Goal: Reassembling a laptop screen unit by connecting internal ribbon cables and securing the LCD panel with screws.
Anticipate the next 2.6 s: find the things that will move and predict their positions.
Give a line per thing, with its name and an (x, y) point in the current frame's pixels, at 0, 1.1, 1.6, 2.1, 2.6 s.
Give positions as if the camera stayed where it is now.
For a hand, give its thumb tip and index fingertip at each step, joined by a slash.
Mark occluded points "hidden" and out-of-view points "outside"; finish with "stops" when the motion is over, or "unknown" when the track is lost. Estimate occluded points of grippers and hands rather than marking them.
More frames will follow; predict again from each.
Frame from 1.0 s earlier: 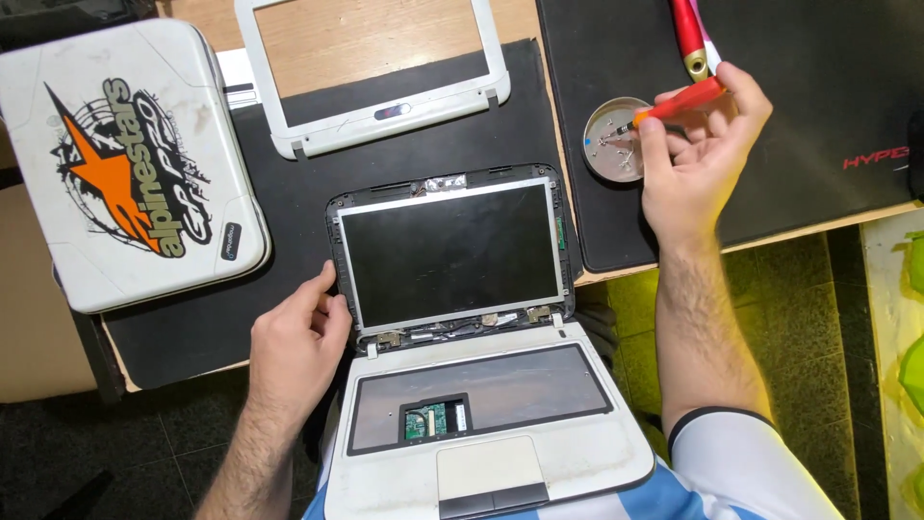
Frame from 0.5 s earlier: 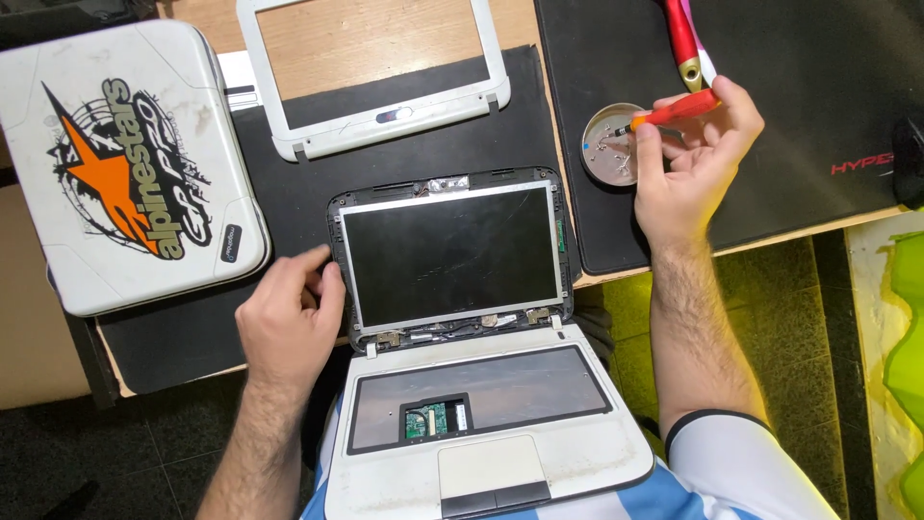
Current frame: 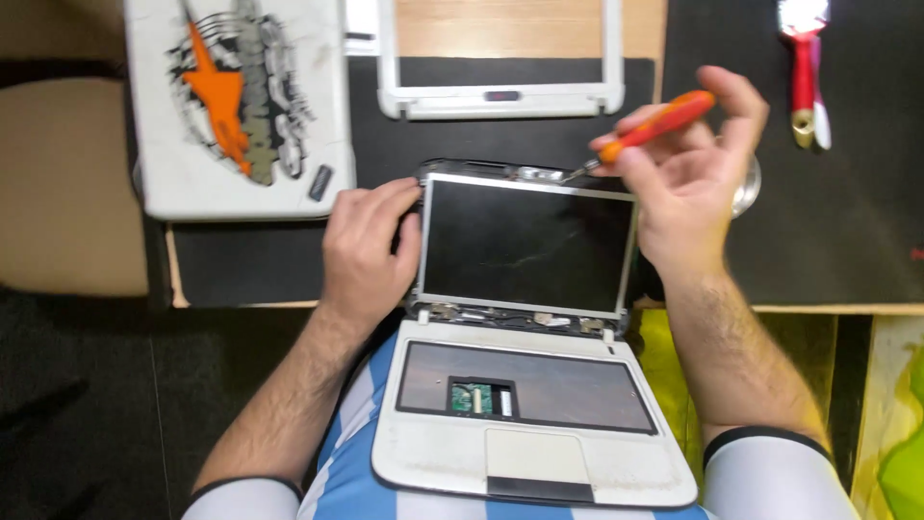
red and orange screwdriver: (640, 134) (443, 125) (442, 124) (446, 123) (435, 135)
left hand: (408, 211)/(418, 188) (418, 212)/(417, 197) (426, 213)/(417, 185) stops
right hand: (621, 151)/(703, 81) (440, 137)/(447, 80) (442, 137)/(446, 80) (444, 136)/(459, 72) (435, 149)/(445, 96)

